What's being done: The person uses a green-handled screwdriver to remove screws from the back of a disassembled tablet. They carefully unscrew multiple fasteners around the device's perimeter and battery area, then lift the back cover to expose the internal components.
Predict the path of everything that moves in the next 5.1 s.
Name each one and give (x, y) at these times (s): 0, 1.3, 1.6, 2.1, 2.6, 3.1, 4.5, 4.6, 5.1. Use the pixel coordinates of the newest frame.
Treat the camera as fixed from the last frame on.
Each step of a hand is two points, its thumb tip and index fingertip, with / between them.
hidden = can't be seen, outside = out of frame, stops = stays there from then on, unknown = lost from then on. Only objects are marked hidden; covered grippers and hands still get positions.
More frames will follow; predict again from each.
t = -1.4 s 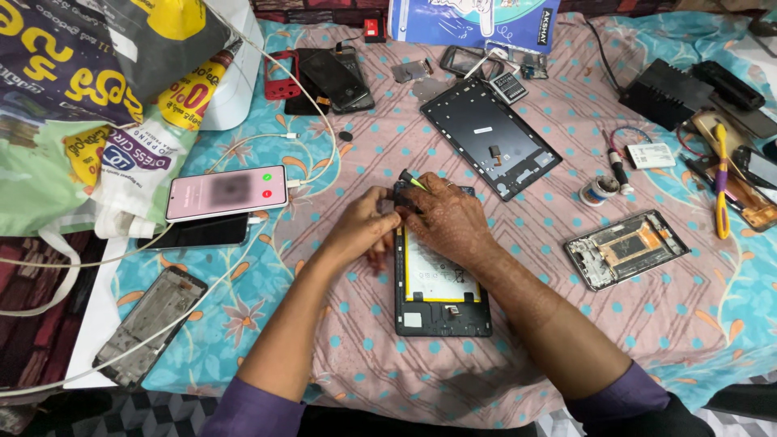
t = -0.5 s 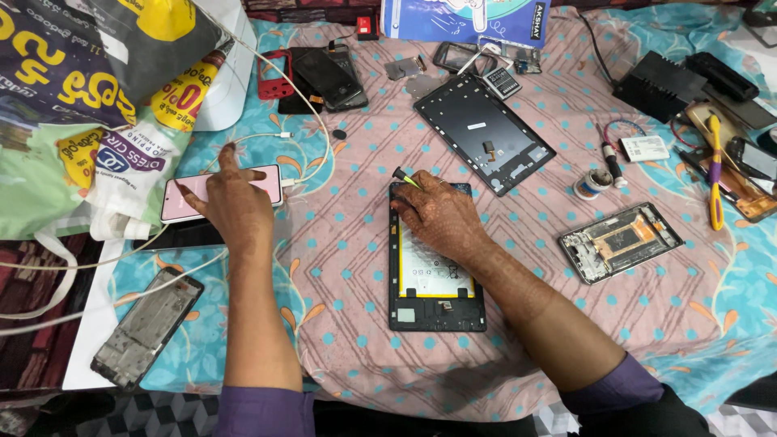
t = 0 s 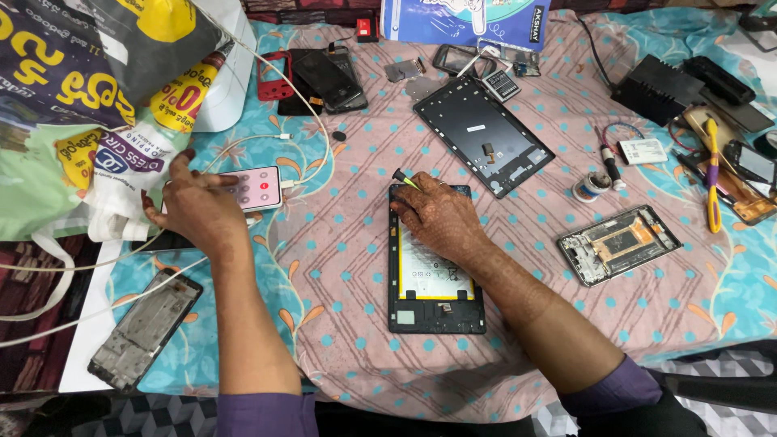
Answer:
opened tablet with exposed battery: (436, 260) (436, 260) (436, 262) (436, 262) (439, 264) (447, 270) (445, 280) stops
green-handled screwdriver: (413, 183) (440, 168) (443, 169) (433, 168) (439, 159) (457, 154) (448, 161) stops
left hand: (202, 182)/(188, 149) (370, 200)/(364, 168) (370, 204)/(369, 181) (376, 207)/(369, 173) (369, 202)/(366, 177) (387, 236)/(390, 205) (344, 168)/(360, 181) (343, 168)/(352, 182) (357, 224)/(365, 197)
right hand: (395, 210)/(399, 191) (419, 186)/(424, 172) (426, 183)/(430, 174) (410, 188)/(428, 187) (397, 193)/(436, 179) (414, 184)/(441, 183) (406, 194)/(433, 194) stops

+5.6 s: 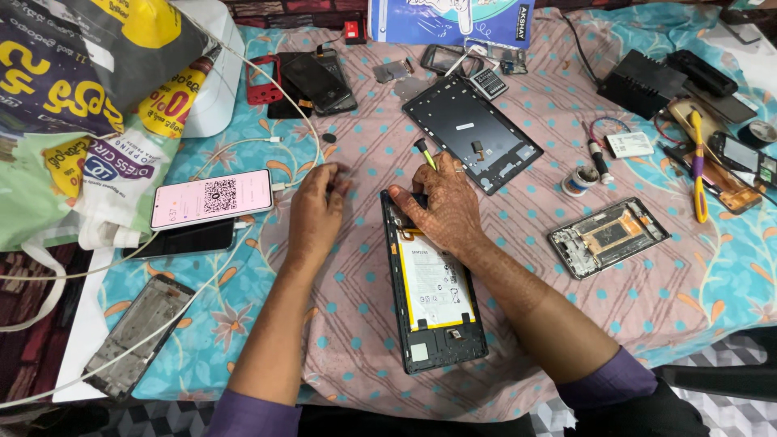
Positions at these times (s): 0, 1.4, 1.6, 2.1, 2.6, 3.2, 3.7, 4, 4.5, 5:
opened tablet with exposed battery: (433, 278) (418, 261) (417, 255) (412, 246) (414, 241) (414, 242) (415, 242) (415, 240) (425, 249) (427, 248)
green-handled screwdriver: (430, 160) hidden (483, 156) (486, 148) (435, 197) (418, 208) (419, 206) (420, 209) stops
left hand: (346, 189)/(340, 170) (385, 225)/(396, 210) (383, 220)/(391, 204) (375, 213)/(383, 197) (381, 211)/(383, 191) (385, 217)/(384, 194) (386, 214)/(387, 192) (383, 215)/(385, 189) (392, 226)/(393, 194) (395, 227)/(394, 192)
right hand: (390, 196)/(419, 194) (459, 147)/(461, 132) (469, 143)/(476, 124) (458, 146)/(461, 145) (410, 207)/(404, 183) (411, 216)/(398, 183) (412, 215)/(399, 180) (416, 216)/(400, 178) (410, 218)/(398, 187) (415, 216)/(403, 185)

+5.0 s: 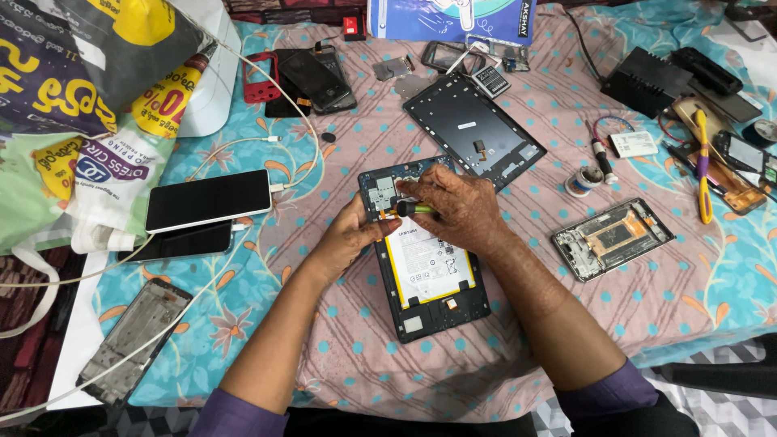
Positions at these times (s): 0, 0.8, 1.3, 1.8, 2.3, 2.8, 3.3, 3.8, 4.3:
opened tablet with exposed battery: (425, 249) (430, 249) (426, 261) (423, 275) stops
green-handled screwdriver: (424, 210) (422, 226) (508, 150) (450, 147) (443, 152) (436, 162) (428, 170) (430, 168) (436, 166)
left hand: (393, 227)/(391, 192) (392, 230)/(392, 188) (396, 215)/(402, 205) (404, 222)/(409, 212) (404, 222)/(407, 211) stops
right hand: (413, 217)/(401, 185) (408, 214)/(414, 196) (514, 136)/(534, 123) (431, 161)/(487, 106) (426, 168)/(479, 114) (417, 178)/(456, 131) (423, 181)/(449, 144) (421, 178)/(453, 141) (430, 178)/(471, 140)

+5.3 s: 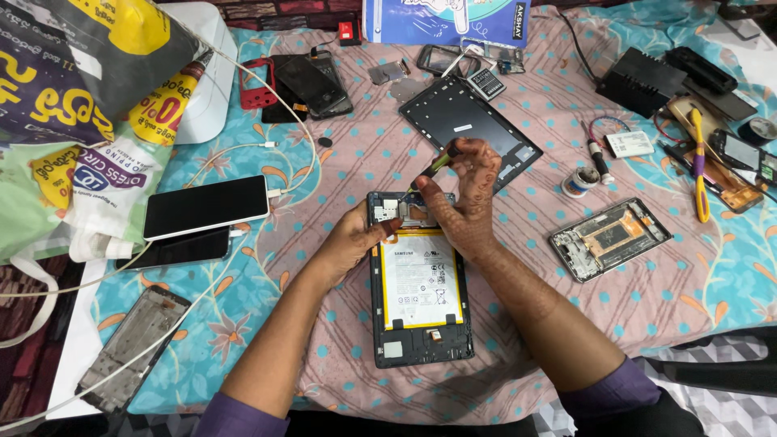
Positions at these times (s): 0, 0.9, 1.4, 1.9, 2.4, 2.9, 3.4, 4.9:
opened tablet with exposed battery: (419, 277) (420, 279) (417, 280) (418, 279) (418, 279) (418, 279) (417, 273) (430, 246)
green-handled screwdriver: (432, 169) (433, 169) (433, 170) (433, 168) (434, 167) (432, 164) (477, 147) hidden
left hand: (395, 225)/(400, 209) (395, 227)/(400, 212) (396, 227)/(399, 212) (394, 226)/(400, 211) (395, 226)/(400, 211) (392, 227)/(399, 209) (390, 220)/(397, 208) (369, 196)/(366, 188)
right hand: (424, 181)/(459, 148) (435, 189)/(465, 143) (425, 183)/(462, 144) (420, 175)/(464, 139) (421, 172)/(462, 135) (423, 173)/(456, 136) (468, 155)/(464, 136) (415, 194)/(417, 198)

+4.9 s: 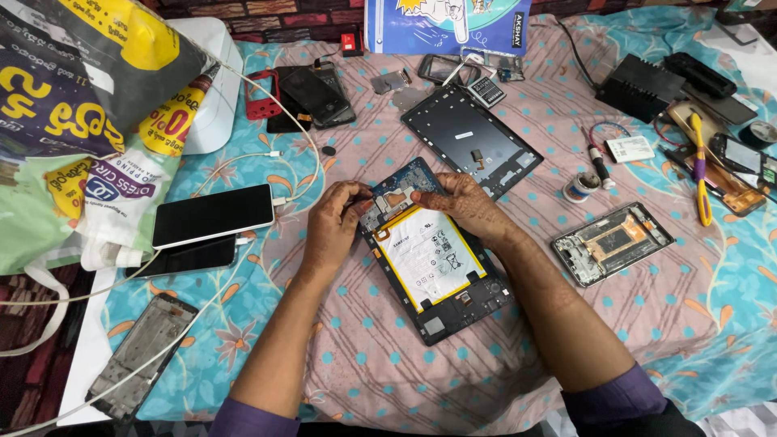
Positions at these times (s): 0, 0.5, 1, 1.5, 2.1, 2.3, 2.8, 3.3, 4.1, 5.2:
opened tablet with exposed battery: (431, 250) (433, 254) (433, 256) (433, 258) (432, 262) (433, 261) (426, 254) (421, 250) (434, 283) (434, 283)
green-handled screwdriver: hidden hidden hidden hidden hidden hidden hidden hidden (481, 142) (422, 168)
left hand: (369, 202)/(366, 193) (368, 206)/(365, 198) (366, 208)/(366, 197) (368, 212)/(366, 198) (369, 211)/(367, 200) (361, 202)/(359, 196) (347, 185)/(342, 171) (371, 205)/(377, 197) (398, 228)/(399, 215) (399, 228)/(398, 211)
right hand: (415, 199)/(417, 203) (412, 201)/(411, 205) (412, 204)/(413, 207) (410, 205)/(409, 208) (410, 207)/(412, 205) (410, 208)/(408, 210) (414, 201)/(410, 203) (428, 185)/(422, 185) (455, 160)/(508, 110) (415, 196)/(452, 133)

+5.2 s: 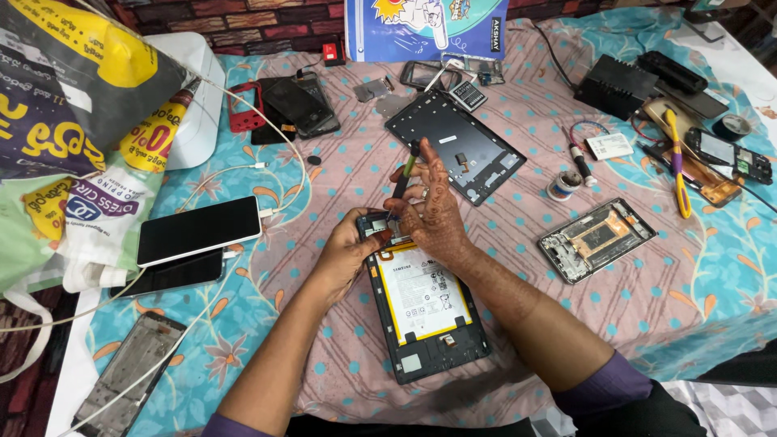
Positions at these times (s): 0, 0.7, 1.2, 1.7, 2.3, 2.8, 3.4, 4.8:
opened tablet with exposed battery: (421, 290) (421, 291) (421, 290) (421, 289) (419, 289) (420, 288) (418, 286) (404, 245)
left hand: (384, 236)/(383, 219) (385, 236)/(382, 221) (383, 238)/(382, 219) (384, 237)/(383, 217) (383, 235)/(381, 217) (385, 232)/(382, 215) (380, 235)/(379, 215) (347, 218)/(339, 193)
right hand: (398, 204)/(432, 142) (397, 202)/(416, 157) (391, 207)/(407, 166) (399, 204)/(409, 166) (399, 198)/(412, 156) (398, 204)/(423, 159) (399, 202)/(425, 156) (391, 205)/(398, 209)

